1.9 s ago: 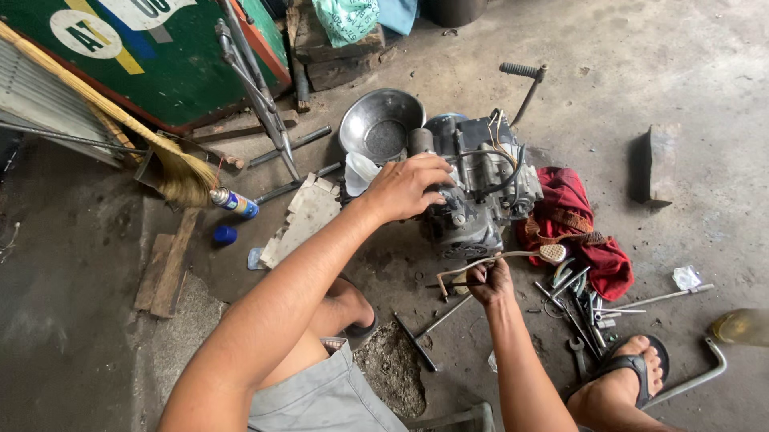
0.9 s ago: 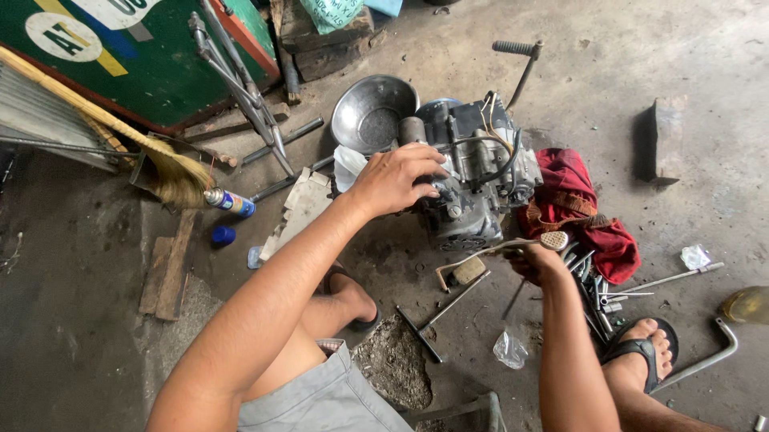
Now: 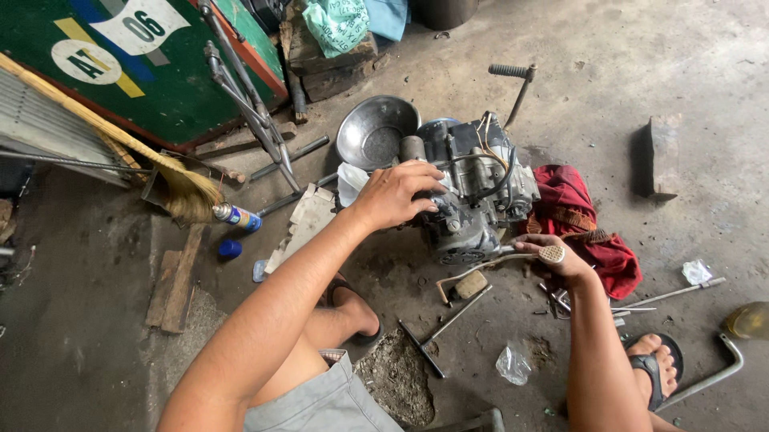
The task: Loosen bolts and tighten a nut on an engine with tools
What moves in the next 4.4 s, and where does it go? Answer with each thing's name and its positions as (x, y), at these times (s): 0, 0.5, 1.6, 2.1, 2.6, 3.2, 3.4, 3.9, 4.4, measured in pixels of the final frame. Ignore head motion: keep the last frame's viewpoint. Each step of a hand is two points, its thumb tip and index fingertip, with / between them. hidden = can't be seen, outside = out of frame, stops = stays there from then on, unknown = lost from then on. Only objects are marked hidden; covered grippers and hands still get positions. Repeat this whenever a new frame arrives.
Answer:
L-shaped socket wrench: (509, 250) (509, 249) (522, 256) (512, 246) (545, 282) (550, 294) (556, 301) (571, 302) (595, 259)
left hand: (435, 209)/(439, 192) (436, 209)/(440, 192) (435, 210)/(439, 191) (443, 205)/(451, 202) (492, 290)/(498, 289) (507, 254)/(495, 253) (511, 264)/(494, 261) stops
right hand: (517, 246)/(511, 247) (502, 254)/(499, 240) (496, 259)/(496, 241) (497, 247)/(503, 257) (502, 242)/(498, 252) (510, 246)/(512, 248) (525, 259)/(531, 259) (548, 255)/(548, 250) (590, 225)/(580, 226)

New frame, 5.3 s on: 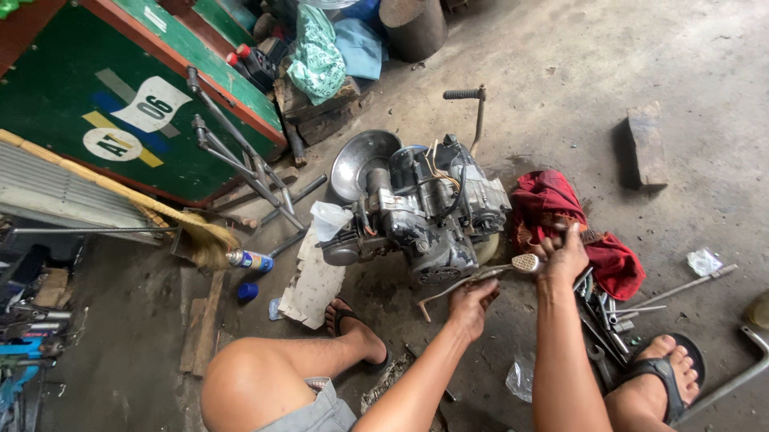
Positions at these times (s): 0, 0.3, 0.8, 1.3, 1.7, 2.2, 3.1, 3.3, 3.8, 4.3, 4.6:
L-shaped socket wrench: (527, 254) (512, 251) stops
left hand: (495, 276)/(489, 277) (466, 274)/(467, 276) (467, 275)/(470, 274) (467, 273)/(470, 269) (466, 274)/(469, 270) (464, 275)/(469, 271) (466, 274)/(468, 270) (466, 275)/(467, 272) (467, 275)/(468, 271) (463, 276)/(467, 271) (461, 277)/(467, 269)
right hand: (578, 223)/(560, 227) (572, 205)/(555, 211) (567, 207)/(545, 224) (579, 234)/(555, 225) (569, 232)/(559, 229) (546, 209)/(536, 219) (559, 215)/(554, 229) (562, 236)/(547, 223) (552, 213)/(549, 216) (557, 239)/(544, 226) (551, 219)/(546, 220)

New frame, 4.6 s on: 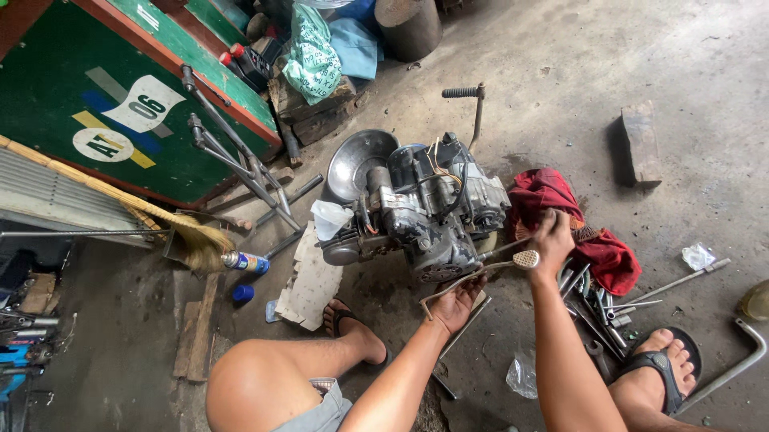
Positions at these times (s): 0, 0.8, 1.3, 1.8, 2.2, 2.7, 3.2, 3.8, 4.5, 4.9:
L-shaped socket wrench: (511, 245) (507, 242) (511, 240) (512, 238) (512, 238) (511, 237) (517, 244) (511, 248) (528, 265) (534, 271)
left hand: (462, 273)/(468, 265) (462, 272)/(467, 264) (462, 272)/(470, 265) (462, 274)/(470, 267) (463, 274)/(472, 268) (463, 273)/(468, 265) (462, 272)/(471, 268) (458, 285)/(461, 286) (459, 276)/(457, 282) (520, 291)/(519, 283)
right hand: (550, 213)/(546, 214) (541, 214)/(517, 223) (523, 225)/(529, 230) (525, 223)/(530, 227) (524, 222)/(527, 226) (523, 220)/(529, 225) (518, 231)/(518, 232) (504, 238)/(502, 242) (561, 238)/(562, 250) (520, 272)/(522, 282)

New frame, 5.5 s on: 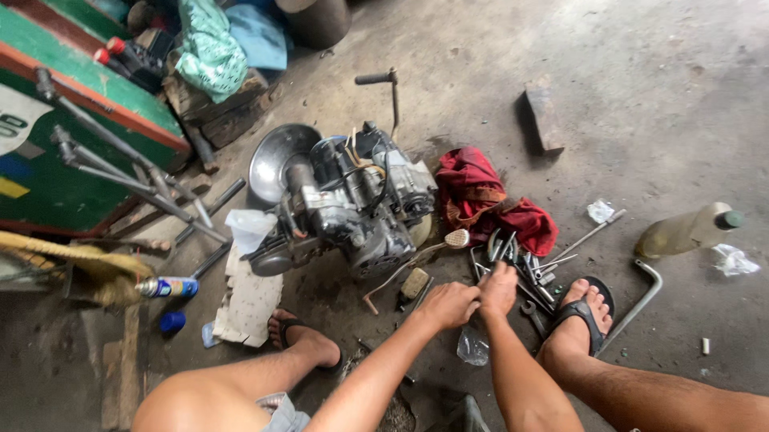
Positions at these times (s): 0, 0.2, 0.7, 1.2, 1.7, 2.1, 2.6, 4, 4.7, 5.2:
L-shaped socket wrench: (497, 257) (469, 272) stops
T-handle socket wrench: (419, 300) (419, 300) (419, 300) (419, 300) (406, 320) (411, 323) (478, 273) (543, 107) (563, 137) (576, 156)
red cloth: (489, 202) (489, 202) (473, 192) (467, 184) (464, 190) (464, 190) (464, 190) (497, 165) (515, 152) (525, 146)
left hand: (475, 304)/(476, 300) (466, 308)/(465, 301) (362, 326)/(367, 315) (315, 270)/(321, 257) (314, 270)/(320, 254) (315, 275)/(323, 257) (315, 267)/(321, 253) (323, 270)/(331, 253) stops
right hand: (489, 277)/(495, 269) (519, 262)/(527, 261) (529, 200)/(532, 209) (512, 213)/(514, 216) (400, 324)/(414, 329) (409, 323)/(418, 329) (475, 275)/(475, 276) (543, 126)/(547, 120) unknown

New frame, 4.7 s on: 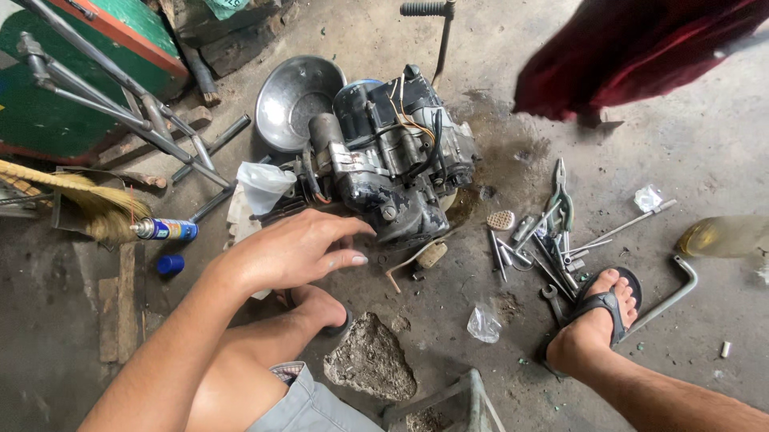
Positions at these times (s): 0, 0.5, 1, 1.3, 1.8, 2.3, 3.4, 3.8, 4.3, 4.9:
T-handle socket wrench: (670, 120) (674, 144) (518, 250) (522, 264) (508, 273) (521, 269) (541, 418) (506, 419) (518, 381) (511, 361)
red cloth: (584, 126) (590, 117) (601, 116) stops
left hand: (363, 256)/(373, 234) (359, 258)/(368, 236) (358, 265)/(367, 242) (358, 266)/(366, 244) (357, 262)/(364, 242) (360, 272)/(370, 250) (511, 231)/(510, 239) (496, 211)/(498, 198) (491, 193)/(495, 188) (472, 183)/(480, 170)

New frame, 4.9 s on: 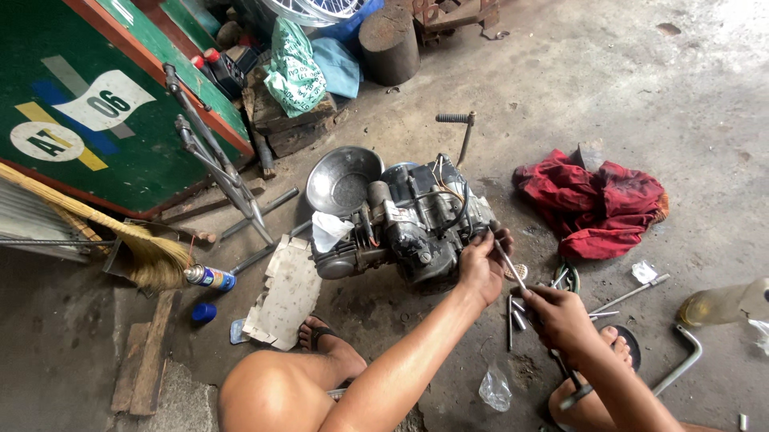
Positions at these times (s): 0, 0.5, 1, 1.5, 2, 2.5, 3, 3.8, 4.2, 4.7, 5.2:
T-handle socket wrench: (532, 302) (524, 305) (518, 307) (523, 312) (524, 315) (518, 308) stops
left hand: (492, 235)/(498, 226) (483, 232)/(492, 226) (481, 234)/(498, 230) (488, 236)/(496, 239) (491, 235)/(492, 235) (487, 242)/(508, 249) (510, 252)/(515, 252) (514, 252)/(512, 253) (516, 254)/(511, 255) (502, 247)/(513, 251) (499, 250)/(507, 252)
right hand: (523, 293)/(518, 290) (509, 286)/(507, 285) (505, 288)/(501, 288) (504, 287)/(519, 289) (506, 289)/(516, 289) (507, 286)/(512, 288) (504, 287)/(513, 287) (502, 289)/(512, 289) (505, 287)/(515, 285) (500, 286)/(510, 284) (511, 286)/(522, 286)

